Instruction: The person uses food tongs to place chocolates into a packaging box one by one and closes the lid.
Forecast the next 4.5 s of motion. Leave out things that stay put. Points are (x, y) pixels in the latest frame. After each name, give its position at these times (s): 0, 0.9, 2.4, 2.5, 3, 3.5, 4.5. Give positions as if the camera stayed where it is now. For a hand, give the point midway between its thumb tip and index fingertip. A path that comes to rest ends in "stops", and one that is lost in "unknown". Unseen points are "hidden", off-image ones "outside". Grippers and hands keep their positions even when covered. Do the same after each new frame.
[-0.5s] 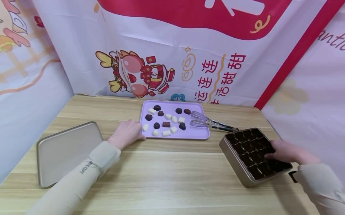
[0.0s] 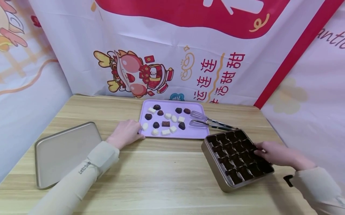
square metal chocolate box with compartments: (237, 159) (206, 165) (166, 176) stops
metal food tongs: (213, 124) (213, 124) (213, 124) (213, 124) (212, 124) (212, 115) (192, 130)
left hand: (138, 135) (157, 139) (153, 137) (149, 139) (143, 145) stops
right hand: (250, 148) (221, 156) (197, 166) (200, 148) (214, 127) (215, 122) (194, 134)

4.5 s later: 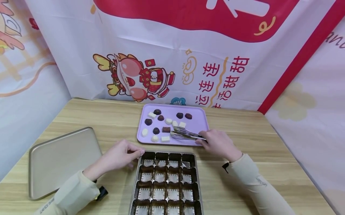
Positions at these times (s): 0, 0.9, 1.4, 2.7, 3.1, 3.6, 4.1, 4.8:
metal food tongs: (194, 136) (189, 134) (175, 150) (192, 135) (201, 132) (199, 134) (198, 134) (197, 126)
small white chocolate block: (174, 134) (167, 131) (151, 148) (148, 162) stops
right hand: (195, 141) (193, 140) (182, 153) (198, 142) (206, 138) (202, 140) (201, 140) (200, 134)

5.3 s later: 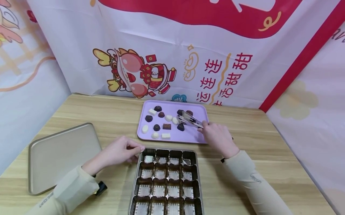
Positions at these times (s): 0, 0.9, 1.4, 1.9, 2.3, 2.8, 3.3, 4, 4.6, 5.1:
metal food tongs: (197, 123) (198, 126) (201, 124) (201, 123) (201, 120) (188, 143) (185, 154) (186, 135) stops
square white chocolate: (181, 119) (183, 121) (186, 120) (186, 119) (181, 113) (164, 140) (162, 155) (162, 161) stops
right hand: (199, 130) (201, 132) (203, 131) (201, 130) (204, 130) (195, 150) (191, 158) (190, 139) (186, 138) (186, 138)

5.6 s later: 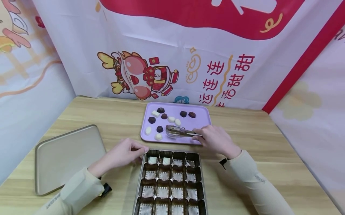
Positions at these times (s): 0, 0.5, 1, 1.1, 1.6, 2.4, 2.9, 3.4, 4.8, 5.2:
metal food tongs: (189, 133) (190, 134) (198, 135) (199, 138) (198, 150) (198, 149) (182, 131) (177, 135) (198, 127) (212, 141)
rectangular white chocolate: (171, 132) (173, 134) (177, 135) (177, 138) (176, 152) (176, 161) stops
round white chocolate: (158, 137) (158, 137) (158, 137) (158, 137) (158, 137) (158, 137) (158, 137) (158, 137) (177, 127) (188, 141)
right hand: (192, 139) (194, 139) (202, 137) (203, 141) (205, 153) (200, 149) (184, 135) (180, 139) (200, 130) (216, 143)

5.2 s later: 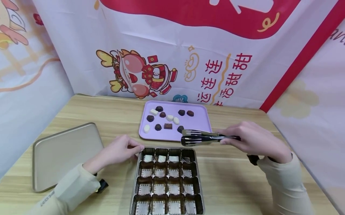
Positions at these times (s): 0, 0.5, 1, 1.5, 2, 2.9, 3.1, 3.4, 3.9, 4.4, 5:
metal food tongs: (210, 137) (210, 146) (209, 147) (204, 119) (198, 129) (199, 127) (196, 127) (189, 130) (176, 153) (169, 166) (170, 159)
round white chocolate: (187, 137) (187, 148) (186, 154) (186, 159) stops
dark heart-shaped chocolate: (181, 129) (181, 129) (181, 129) (181, 129) (181, 129) (181, 124) (177, 124) (169, 125) (151, 151) (145, 169) (146, 172)
right hand: (214, 139) (214, 145) (212, 147) (207, 126) (201, 133) (201, 133) (200, 134) (195, 135) (183, 155) (177, 168) (178, 157)

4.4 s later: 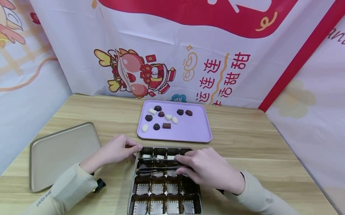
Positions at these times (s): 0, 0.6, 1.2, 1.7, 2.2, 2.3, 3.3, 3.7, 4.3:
metal food tongs: (167, 165) (168, 158) (186, 126) (182, 127) (186, 128) (187, 128) (190, 125) (193, 127) (182, 154)
rectangular brown chocolate: (167, 125) (167, 125) (167, 125) (166, 126) (169, 127) (170, 127) (172, 124) (173, 125) (158, 159)
right hand: (175, 167) (176, 157) (189, 131) (185, 133) (188, 134) (190, 134) (194, 131) (196, 131) (190, 155)

